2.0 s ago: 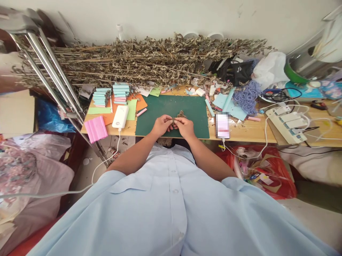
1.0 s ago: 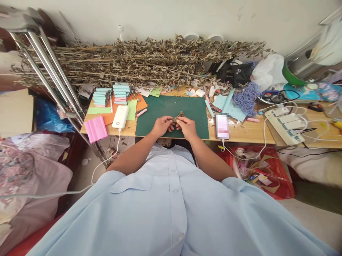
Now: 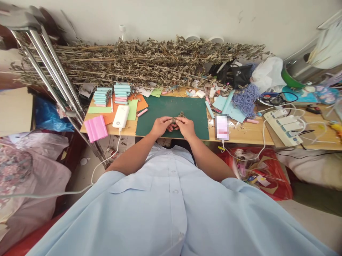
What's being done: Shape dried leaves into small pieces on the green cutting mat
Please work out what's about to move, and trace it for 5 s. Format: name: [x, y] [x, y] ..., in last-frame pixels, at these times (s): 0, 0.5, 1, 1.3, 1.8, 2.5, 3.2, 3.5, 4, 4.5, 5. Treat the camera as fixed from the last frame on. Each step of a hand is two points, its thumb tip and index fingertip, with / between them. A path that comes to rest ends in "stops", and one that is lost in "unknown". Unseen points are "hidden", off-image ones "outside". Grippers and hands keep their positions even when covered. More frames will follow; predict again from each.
left hand: [174, 120]/[175, 120] [174, 122]/[174, 119] [173, 121]/[173, 121] [173, 119]/[172, 119] [174, 122]/[177, 121] [172, 121]/[175, 120] [174, 120]/[174, 121] [172, 121]/[174, 121] [171, 126]/[175, 123] [175, 125]/[174, 127] [166, 122]/[170, 120]
right hand: [175, 119]/[174, 118] [175, 123]/[172, 121] [176, 119]/[175, 119] [174, 122]/[172, 118] [176, 122]/[173, 120] [175, 120]/[174, 120] [175, 124]/[172, 123] [180, 120]/[178, 118] [182, 124]/[179, 121] [182, 126]/[180, 122] [185, 119]/[185, 112]

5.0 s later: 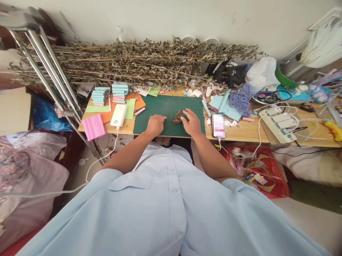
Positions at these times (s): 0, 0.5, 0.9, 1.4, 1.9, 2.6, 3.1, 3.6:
clump of dried leaves: [178, 117] [173, 123] hidden hidden hidden [161, 116] hidden hidden
left hand: [163, 121]/[167, 119] [163, 127]/[166, 125] [161, 123]/[164, 122] [158, 120]/[160, 116] [160, 120]/[160, 114] [159, 113]/[162, 110] [174, 125]/[177, 120] [175, 119]/[171, 118]
right hand: [182, 118]/[182, 111] [169, 127]/[169, 116] [165, 123]/[164, 118] [165, 122]/[165, 115] [162, 122]/[160, 114] [162, 120]/[161, 112] [182, 116]/[180, 114] [183, 116]/[178, 116]

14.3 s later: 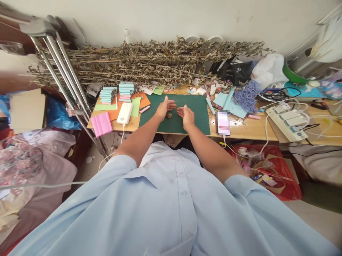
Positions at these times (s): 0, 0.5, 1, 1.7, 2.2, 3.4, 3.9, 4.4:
left hand: [166, 94]/[175, 101] [163, 91]/[177, 92] [164, 87]/[176, 88] [168, 116]/[166, 112] [170, 118]/[172, 115] [169, 118]/[172, 115] [169, 118]/[170, 114] [170, 120]/[172, 117]
right hand: [186, 103]/[178, 108] [177, 99]/[171, 93] [166, 105]/[166, 91] [187, 112]/[186, 111] [173, 116]/[171, 113] [176, 112]/[175, 114] [180, 113]/[177, 111] [172, 116]/[172, 118]

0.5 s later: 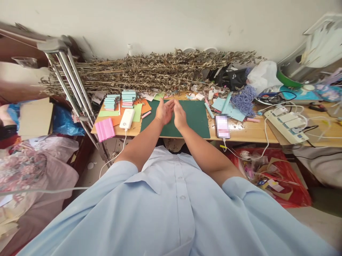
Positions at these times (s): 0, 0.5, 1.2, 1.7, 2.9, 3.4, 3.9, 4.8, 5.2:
left hand: [163, 97]/[177, 98] [164, 94]/[176, 94] [169, 120]/[167, 117] [171, 123]/[173, 120] [170, 122]/[172, 120] [170, 123]/[171, 119] [171, 124]/[173, 121] [170, 123]/[172, 122] [169, 121]/[170, 119]
right hand: [177, 104]/[172, 99] [167, 110]/[166, 97] [187, 116]/[186, 116] [174, 121]/[172, 118] [177, 117]/[176, 119] [181, 118]/[178, 116] [173, 121]/[173, 122] [172, 122]/[172, 123] [176, 117]/[176, 120]

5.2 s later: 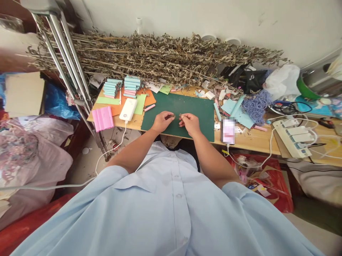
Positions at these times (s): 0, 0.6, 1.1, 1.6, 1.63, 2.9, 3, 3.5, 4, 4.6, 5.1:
clump of dried leaves: [177, 118] [176, 116] [175, 118] [174, 117] [174, 117] [173, 116] stops
right hand: [181, 115]/[180, 117] [179, 117]/[176, 114] [177, 118]/[175, 120] [176, 116]/[176, 116] [176, 116]/[176, 116] [174, 116]/[171, 117] [175, 117]/[171, 119] [176, 111]/[176, 111] [178, 115]/[173, 114] [172, 114]/[170, 111] [173, 115]/[170, 114]

